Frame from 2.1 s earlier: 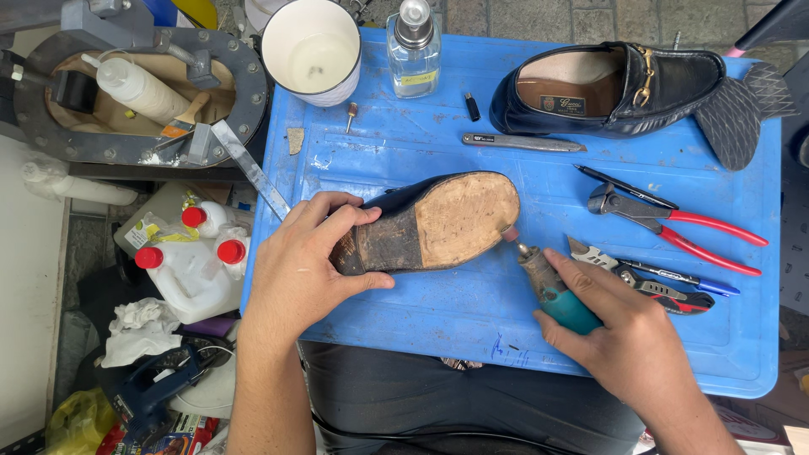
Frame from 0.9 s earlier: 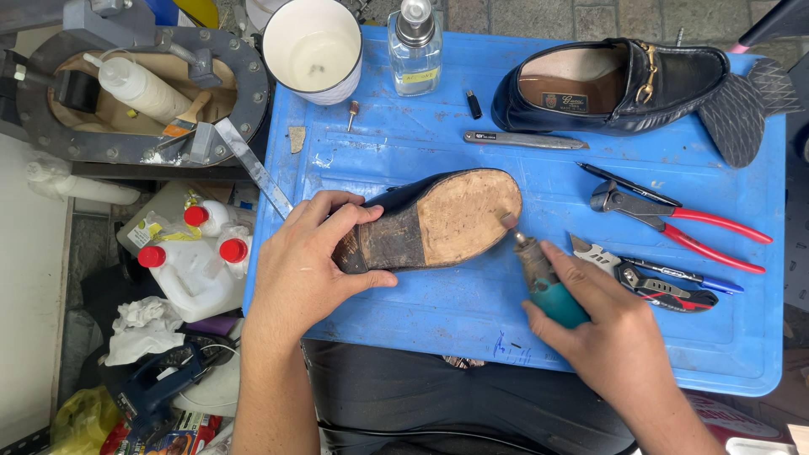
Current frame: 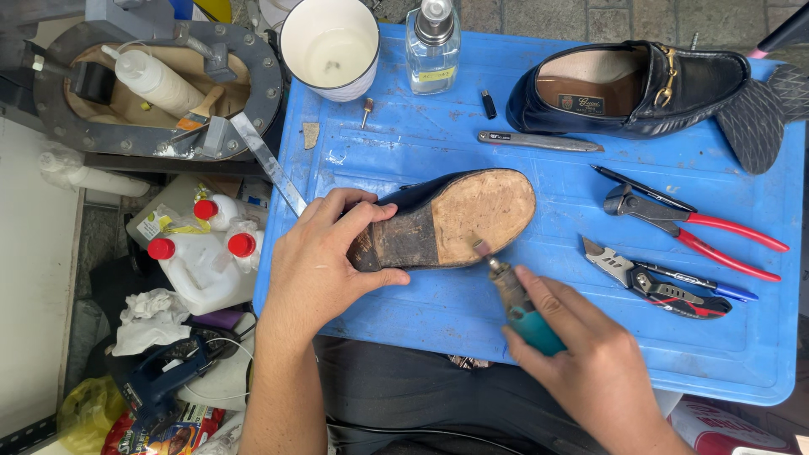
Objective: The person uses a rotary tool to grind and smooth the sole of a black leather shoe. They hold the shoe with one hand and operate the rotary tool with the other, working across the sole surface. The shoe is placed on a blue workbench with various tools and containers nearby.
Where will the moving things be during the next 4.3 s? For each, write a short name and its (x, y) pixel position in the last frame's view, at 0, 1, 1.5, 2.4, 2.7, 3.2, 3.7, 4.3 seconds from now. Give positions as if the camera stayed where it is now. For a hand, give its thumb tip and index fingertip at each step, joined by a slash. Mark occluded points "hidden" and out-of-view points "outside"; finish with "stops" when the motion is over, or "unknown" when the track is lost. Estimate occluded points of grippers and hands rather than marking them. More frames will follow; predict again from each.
teal Makita rotary tool: (533, 325) (561, 287) (540, 302) (554, 290) (555, 285) (532, 301) (544, 293) (563, 285)
left hand: (409, 284)/(391, 208) (412, 286)/(394, 210) (419, 287)/(401, 211) (424, 287)/(401, 214) stops
right hand: (509, 335)/(521, 269) (531, 298)/(552, 232) (515, 312)/(531, 242) (522, 300)/(542, 235) (522, 294)/(544, 228) (512, 305)/(528, 241) (514, 300)/(530, 235) (534, 294)/(555, 228)

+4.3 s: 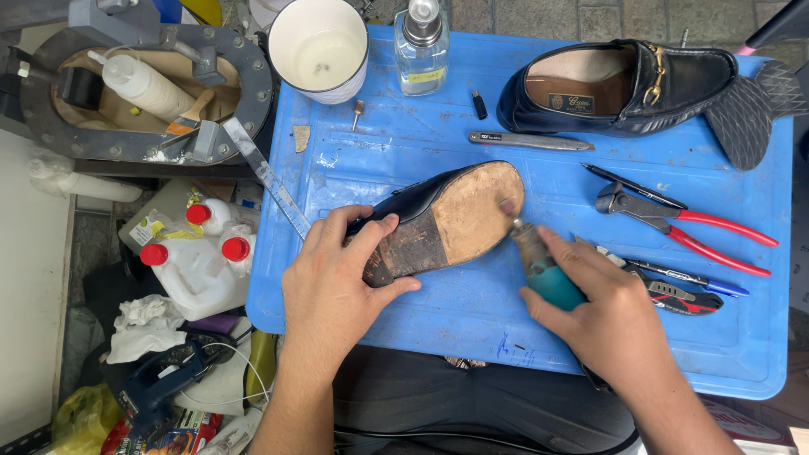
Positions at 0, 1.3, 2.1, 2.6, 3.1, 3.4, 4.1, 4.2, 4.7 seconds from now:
black leather shoe with sanded tan sole: (432, 221) (410, 235) (445, 183) (437, 179) stops
teal Makita rotary tool: (554, 284) (605, 291) (561, 300) (534, 270) (532, 271) (534, 267) (535, 284) (534, 279) (522, 303)
left hand: (418, 291)/(393, 219) (426, 265)/(360, 212) (430, 224)/(415, 163) (419, 213)/(404, 155) stops
right hand: (526, 294)/(545, 228) (599, 294)/(586, 234) (541, 331)/(532, 256) (517, 294)/(494, 231) (519, 298)/(491, 234) (531, 291)/(504, 232) (532, 303)/(501, 244) (531, 301)/(502, 239) (516, 318)/(486, 257)

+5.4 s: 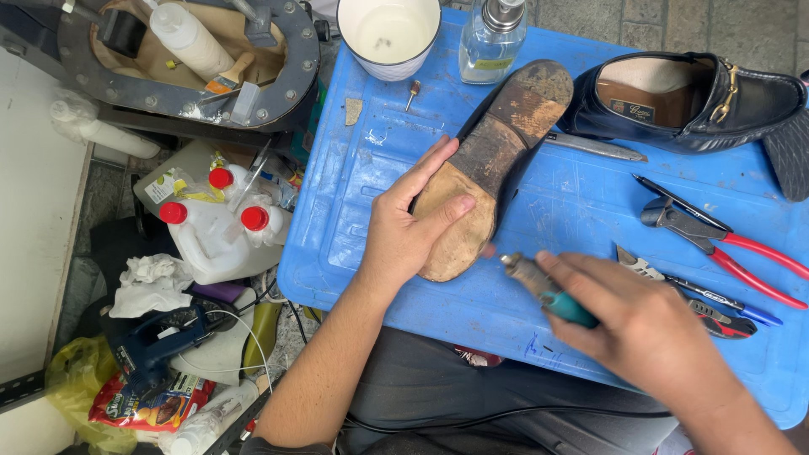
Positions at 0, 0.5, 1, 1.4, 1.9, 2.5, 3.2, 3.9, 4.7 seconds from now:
teal Makita rotary tool: (569, 303) (596, 270) (594, 283) (584, 291) (571, 311) (557, 310) (555, 303) (555, 302) (562, 270)
right hand: (554, 318)/(543, 258) (585, 293)/(565, 230) (584, 300)/(560, 243) (574, 312)/(555, 254) (552, 330)/(536, 263) (546, 318)/(530, 260) (541, 321)/(527, 263) (544, 313)/(524, 255) (548, 291)/(536, 234)

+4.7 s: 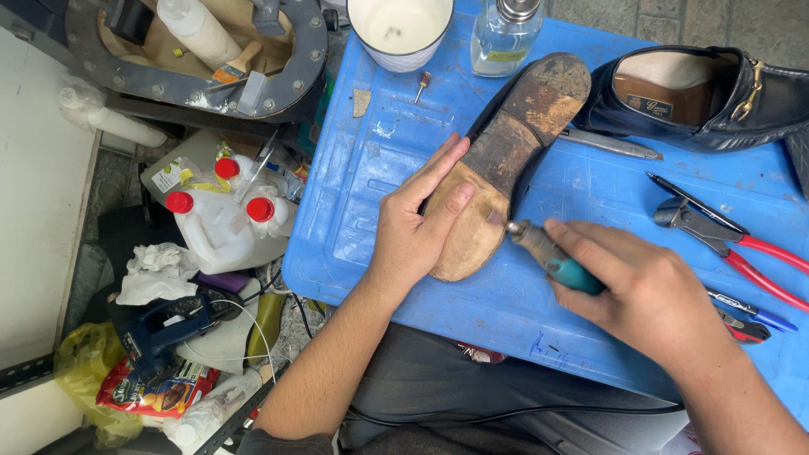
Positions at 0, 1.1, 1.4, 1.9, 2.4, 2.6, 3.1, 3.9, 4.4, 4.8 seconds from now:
black leather shoe with sanded tan sole: (503, 163) (493, 170) (505, 180) (499, 201) stops
teal Makita rotary tool: (571, 270) (588, 304) (647, 302) (630, 296) (631, 274) (622, 272) (615, 279) (618, 271) (598, 300) (595, 296)
left hand: (471, 190)/(465, 143) (459, 203)/(453, 154) (516, 273)/(464, 201) (465, 179)/(407, 106) (472, 185)/(439, 123) stops
right hand: (556, 292)/(545, 233) (568, 328)/(569, 264) (624, 309)/(631, 236) (605, 297)/(598, 233) (605, 302)/(603, 220) (597, 298)/(595, 220) (589, 301)/(582, 220) (594, 302)/(586, 218) (577, 314)/(568, 237) (571, 314)/(562, 238)

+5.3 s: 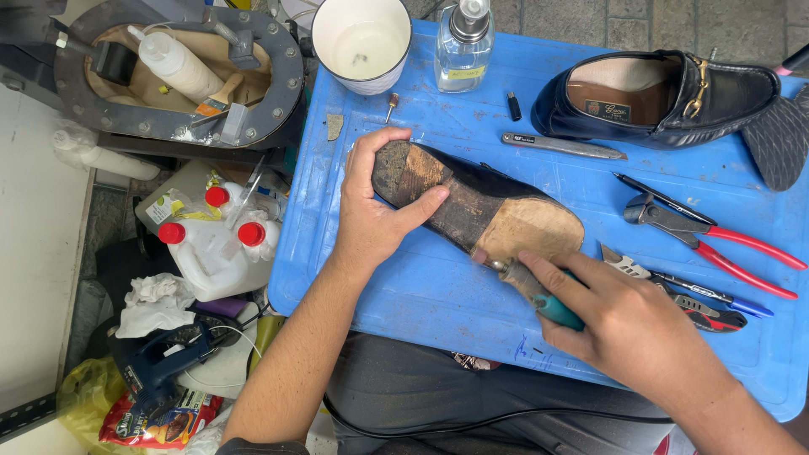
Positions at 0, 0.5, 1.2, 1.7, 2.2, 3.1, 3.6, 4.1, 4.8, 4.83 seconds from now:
black leather shoe with sanded tan sole: (475, 205) (475, 205) (474, 205) (469, 208) (459, 216) (459, 216) (464, 218) (471, 211) (485, 210) (484, 209)
teal Makita rotary tool: (559, 307) (568, 300) (631, 279) (601, 276) (596, 245) (620, 262) (661, 243) (684, 242) (627, 246) (627, 246)
left hand: (444, 192)/(406, 137) (444, 191)/(406, 134) (442, 190)/(406, 132) (440, 192)/(404, 133) (535, 312)/(531, 272) (553, 362)/(559, 298) (494, 295)/(530, 184) (559, 237)/(538, 192) (521, 208)/(524, 160) (519, 221)/(523, 157)
right hand: (543, 330)/(526, 253) (551, 320)/(541, 247) (602, 300)/(615, 223) (583, 297)/(582, 223) (627, 226)/(622, 167) (656, 255)/(665, 195) (695, 242)/(670, 196) (726, 225)/(694, 189) (642, 225)/(643, 176) (637, 225)/(637, 176)

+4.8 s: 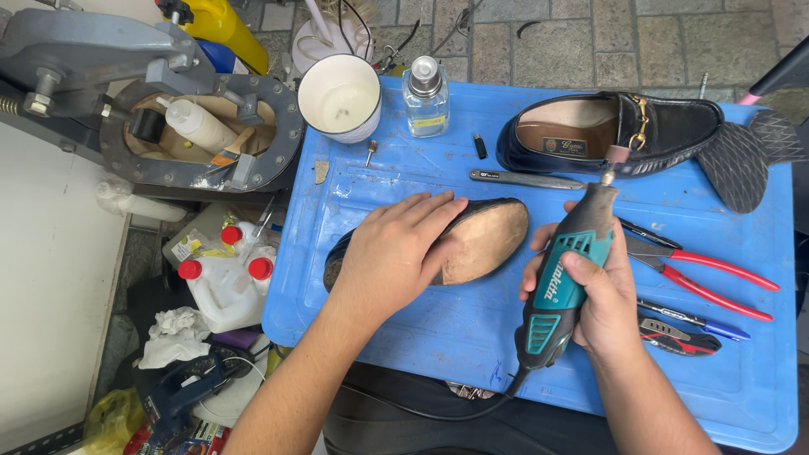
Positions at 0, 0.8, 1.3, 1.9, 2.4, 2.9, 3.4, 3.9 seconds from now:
teal Makita rotary tool: (566, 274) (541, 286) (531, 280) (523, 281) (525, 279) (516, 286) stops
left hand: (462, 254)/(458, 197) (432, 291)/(425, 190) stops
right hand: (569, 255)/(575, 207) (510, 297)/(523, 234) (502, 295)/(517, 228) (496, 295)/(508, 228) (496, 296)/(511, 228) (488, 306)/(498, 236) stops

